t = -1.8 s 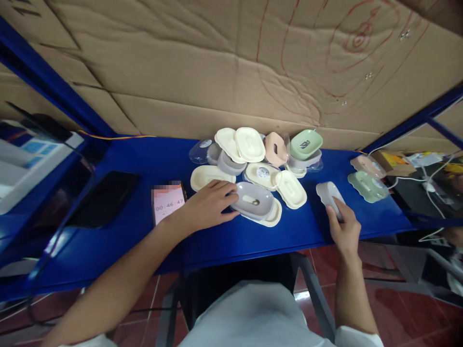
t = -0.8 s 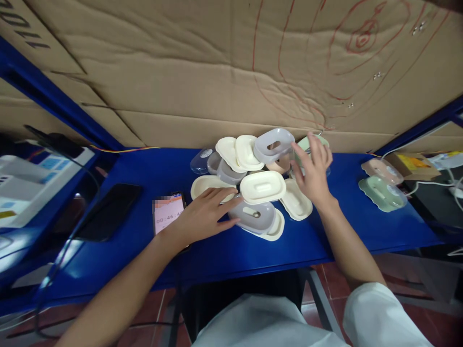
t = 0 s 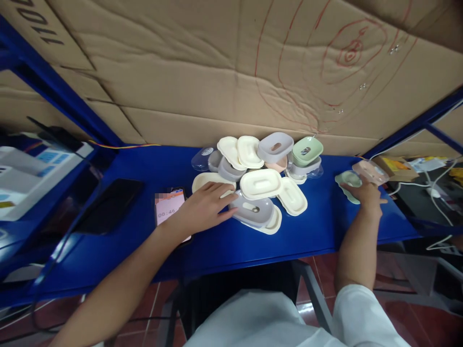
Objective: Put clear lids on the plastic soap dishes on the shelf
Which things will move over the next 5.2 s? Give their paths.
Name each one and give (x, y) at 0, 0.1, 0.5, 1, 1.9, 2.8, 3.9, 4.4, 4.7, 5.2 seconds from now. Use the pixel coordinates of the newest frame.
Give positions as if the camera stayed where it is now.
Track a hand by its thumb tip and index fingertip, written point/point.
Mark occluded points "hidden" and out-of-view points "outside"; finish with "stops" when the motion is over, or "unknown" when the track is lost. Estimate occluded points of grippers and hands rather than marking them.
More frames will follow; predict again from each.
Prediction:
clear plastic lid: (352, 181) (351, 182) (309, 151) (251, 147) stops
green soap dish: (349, 186) (348, 187) (350, 186) (350, 186) (345, 177) (311, 143) stops
cream soap dish base: hidden hidden hidden hidden (331, 192) hidden (281, 138) stops
pink soap dish: (370, 173) (370, 173) (370, 173) (370, 173) (370, 173) (370, 173) (364, 171) (345, 199) (329, 224) (284, 280)
clear plastic lid: (372, 171) (372, 171) (372, 171) (372, 171) (372, 171) (372, 171) (367, 169) (352, 198) (337, 225) (334, 222)
left hand: (234, 207)/(237, 201) (234, 206)/(236, 200) (233, 204)/(234, 196) (230, 200)/(231, 195) (229, 200)/(231, 197) (230, 201)/(232, 198) (229, 200)/(232, 197) (250, 242)/(258, 233) (305, 300)/(299, 252) (284, 323)/(253, 246)
right hand: (340, 180)/(356, 177) (344, 176)/(356, 177) (301, 164)/(318, 140) (303, 169)/(305, 152) (350, 188)/(350, 185) unknown

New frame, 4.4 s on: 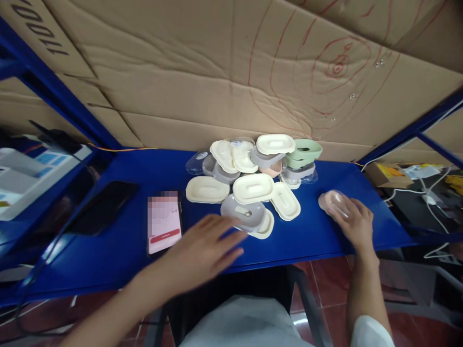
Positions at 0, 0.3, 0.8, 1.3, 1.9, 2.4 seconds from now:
pink soap dish: (338, 205) (321, 230) (271, 285) (265, 271) (297, 197) (304, 201)
clear plastic lid: (343, 203) (327, 230) (322, 227) (330, 209) stops
cream soap dish base: hidden hidden (268, 277) (252, 267) (232, 256) (256, 268)
left hand: (239, 245)/(248, 236) (293, 305)/(287, 256) (268, 327)/(243, 249) (265, 307)/(244, 239) (236, 280)/(208, 238) (251, 308)/(239, 240)

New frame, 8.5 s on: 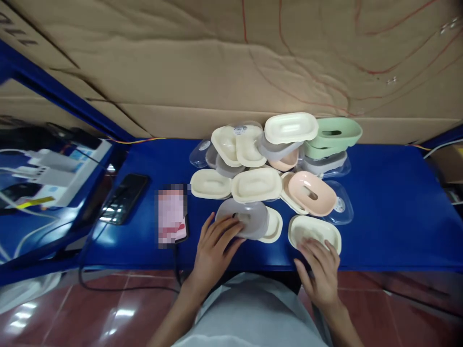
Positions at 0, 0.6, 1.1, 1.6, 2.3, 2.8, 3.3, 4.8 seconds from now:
gray soap dish: (244, 218) (252, 224) (247, 231) (246, 234) (253, 242) (253, 241) (255, 244) (383, 227)
cream soap dish base: (272, 227) (255, 249) hidden hidden hidden hidden hidden hidden
cream soap dish base: (257, 185) (257, 185) (257, 185) (257, 185) (257, 185) (257, 185) (257, 185) (237, 225)
clear plastic lid: hidden (264, 183) (264, 183) (274, 190) (248, 244) (250, 247) (254, 247) (387, 225)
left hand: (239, 235)/(243, 227) (241, 251)/(251, 245) (237, 267)/(247, 259) (239, 261)/(239, 256) (243, 266)/(237, 227) (246, 270)/(239, 232) (248, 274)/(241, 233) (228, 245)/(233, 238)
right hand: (294, 258)/(291, 246) (270, 259)/(272, 245) (276, 232)/(265, 217) (280, 209)/(275, 186) (264, 268)/(251, 251) (265, 270)/(254, 251) (267, 271)/(258, 251) unknown

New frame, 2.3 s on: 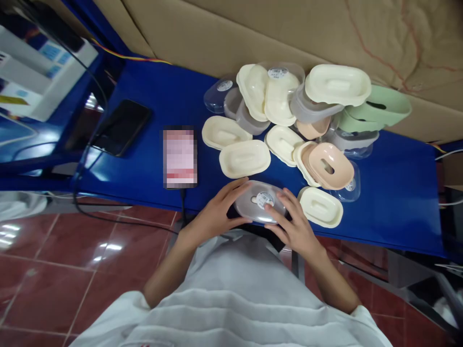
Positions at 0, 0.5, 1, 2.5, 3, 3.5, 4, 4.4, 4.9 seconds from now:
gray soap dish: (259, 202) (260, 200) (261, 202) (383, 208) stops
cream soap dish base: (245, 158) (245, 158) (245, 158) (251, 182) (245, 172) stops
pink soap dish: (331, 166) (331, 166) (331, 166) (331, 166) (331, 166) (303, 191) (273, 206) (276, 211) (275, 211)
clear plastic lid: (349, 183) (349, 183) (349, 183) (349, 183) (349, 183) (349, 183) (349, 183) (343, 186) (278, 209)
cream soap dish base: (320, 206) (320, 206) (320, 206) (320, 206) (273, 196) (273, 204) hidden hidden hidden
clear plastic lid: (261, 200) (263, 202) (265, 203) (388, 207) stops
left hand: (251, 220)/(253, 183) (253, 223)/(254, 188) (255, 226)/(256, 189) (238, 200)/(244, 194) (232, 193)/(237, 186) (259, 216)/(264, 211) (257, 220)/(266, 208) (260, 222)/(269, 208) (262, 224)/(268, 189)

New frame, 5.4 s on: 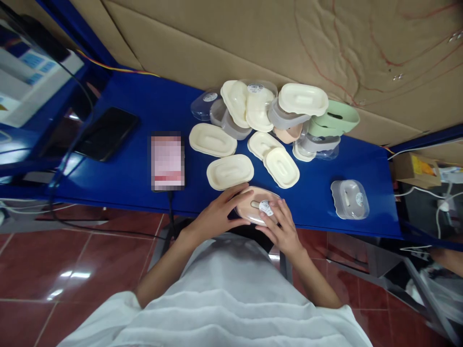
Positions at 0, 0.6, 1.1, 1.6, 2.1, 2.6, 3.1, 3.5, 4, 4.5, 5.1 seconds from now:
cream soap dish base: (230, 172) (242, 187) (246, 183) (240, 179) (232, 175) stops
pink soap dish: (257, 206) (323, 179) (334, 179) stops
clear plastic lid: (261, 206) (325, 177) (335, 178) stops
pink soap dish: (288, 133) (288, 133) (288, 133) (288, 133) (289, 173) (288, 180) (272, 203) (266, 205) stops
cream soap dish base: (281, 167) (281, 167) (281, 167) (281, 167) (273, 165) (270, 171) (271, 218) hidden hidden hidden hidden
clear plastic lid: (304, 148) (304, 148) (307, 141) (307, 149) (318, 165) (296, 172) (296, 172) (296, 172) (310, 178) (284, 201) (266, 199)
left hand: (248, 221)/(255, 192) (230, 201)/(233, 196) (237, 197)/(241, 190) (268, 188)/(278, 178) (264, 191)/(276, 179) (266, 192)/(279, 183) (249, 212)/(263, 204) (253, 217)/(258, 210) (254, 216)/(259, 208) (255, 215)/(268, 201) (254, 215)/(263, 204)
right hand: (261, 227)/(259, 217) (311, 196)/(321, 181) (294, 136)/(304, 135) (305, 138)/(308, 144) (324, 175)/(327, 173) (278, 202)/(288, 185) (286, 226)/(273, 212) (282, 212)/(275, 200) (315, 197)/(314, 192) (310, 205)/(307, 192) (272, 219)/(270, 204)

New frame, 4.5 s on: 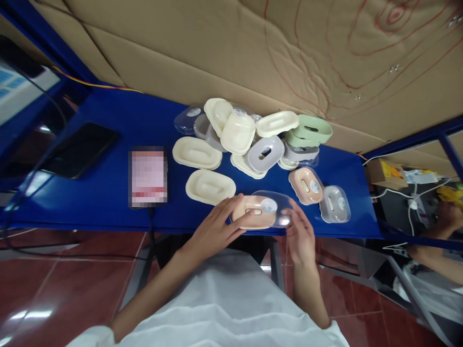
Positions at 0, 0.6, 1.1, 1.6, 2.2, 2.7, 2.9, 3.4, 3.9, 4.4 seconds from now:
gray soap dish: (334, 204) (334, 204) (339, 206) (360, 201) (357, 201) stops
gray soap dish: (265, 153) (265, 153) (265, 153) (265, 153) (265, 155) (239, 196) (233, 197) stops
cream soap dish base: (211, 187) (211, 187) (211, 187) (211, 187) (232, 202) hidden hidden hidden hidden hidden
clear plastic lid: (238, 130) (238, 130) (238, 130) (238, 130) (238, 130) (238, 130) (238, 130) (238, 129) (235, 194) (236, 197)
pink soap dish: (306, 185) (306, 185) (306, 185) (334, 186) stops
clear plastic lid: (309, 184) (309, 184) (309, 184) (336, 185) stops
clear plastic lid: (337, 203) (337, 203) (341, 204) (363, 199) stops
pink soap dish: (254, 212) (251, 212) (260, 206) (307, 198) (312, 195) stops
clear plastic lid: (271, 209) (252, 209) (262, 204) (311, 196) (314, 193) stops
left hand: (241, 226)/(254, 211) (241, 226)/(248, 214) (248, 219)/(256, 209) (293, 211)/(309, 198) (220, 218)/(233, 207) (228, 214)/(237, 202) (227, 214)/(234, 204) (225, 215)/(231, 206) (227, 214)/(224, 187) (226, 215)/(223, 187)
right hand: (294, 212)/(292, 200) (259, 228)/(256, 214) (302, 206)/(319, 193) (338, 200)/(347, 189) (275, 171)/(266, 163) (238, 218)/(231, 209) (242, 208)/(233, 196) (237, 132)/(238, 107) (240, 216)/(237, 194) (243, 217)/(233, 199)

